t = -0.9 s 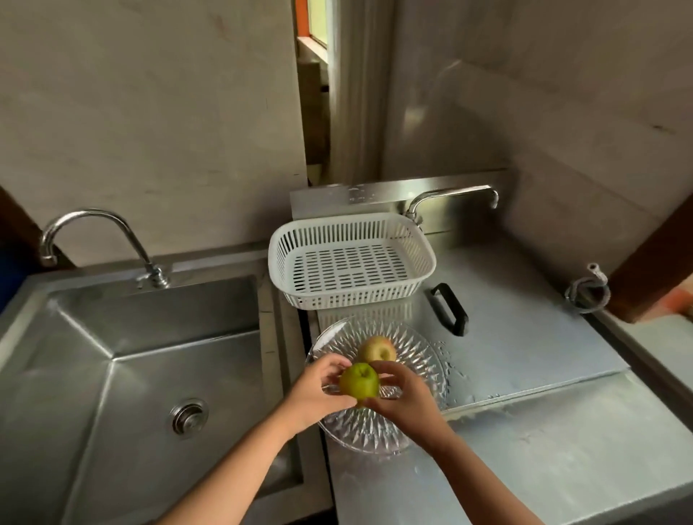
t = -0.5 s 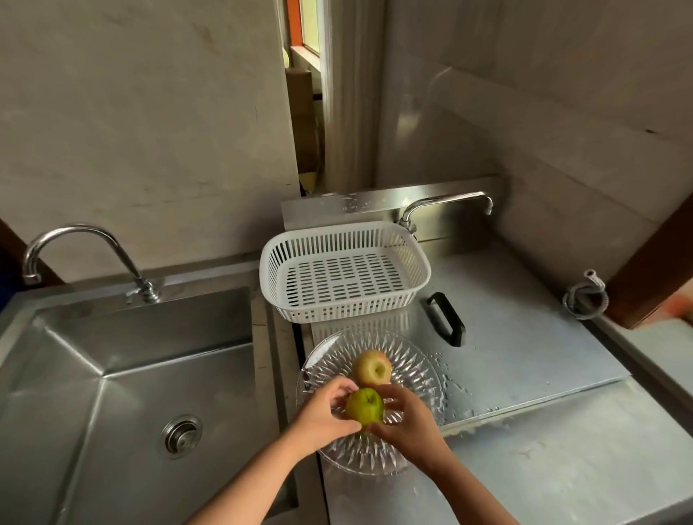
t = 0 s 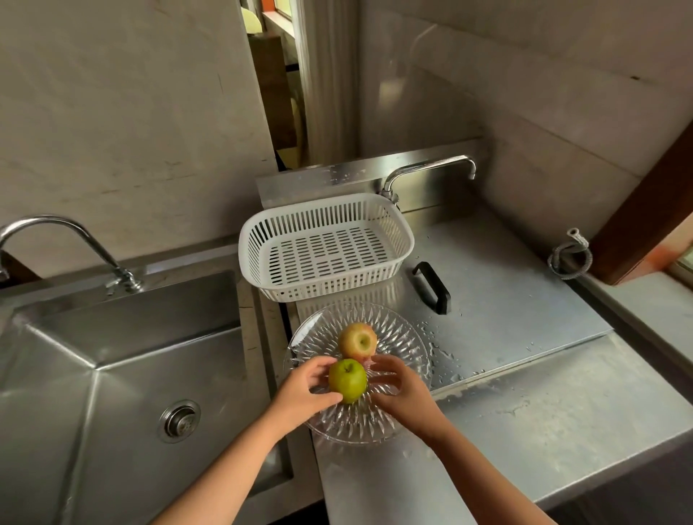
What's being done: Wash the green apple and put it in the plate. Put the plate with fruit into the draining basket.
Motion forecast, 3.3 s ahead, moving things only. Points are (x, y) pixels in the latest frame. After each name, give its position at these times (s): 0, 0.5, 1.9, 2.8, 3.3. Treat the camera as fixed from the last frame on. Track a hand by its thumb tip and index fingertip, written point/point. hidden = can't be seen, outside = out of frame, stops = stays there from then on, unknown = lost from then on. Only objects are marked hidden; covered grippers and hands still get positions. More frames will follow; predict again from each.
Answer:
green apple: (348, 380) (325, 365) (286, 279) (298, 244) (297, 242)
clear glass plate: (358, 372) (359, 373) (320, 286) (325, 249) (324, 245)
red-yellow apple: (357, 341) (357, 341) (317, 250) (320, 223) (319, 220)
left hand: (341, 398)/(339, 361) (289, 368)/(290, 345) (249, 296)/(254, 291) (270, 258)/(275, 254) (270, 254)/(275, 251)
right hand: (375, 394)/(371, 362) (421, 363)/(430, 343) (402, 280)/(390, 264) (382, 241)/(374, 232) (381, 240)/(372, 230)

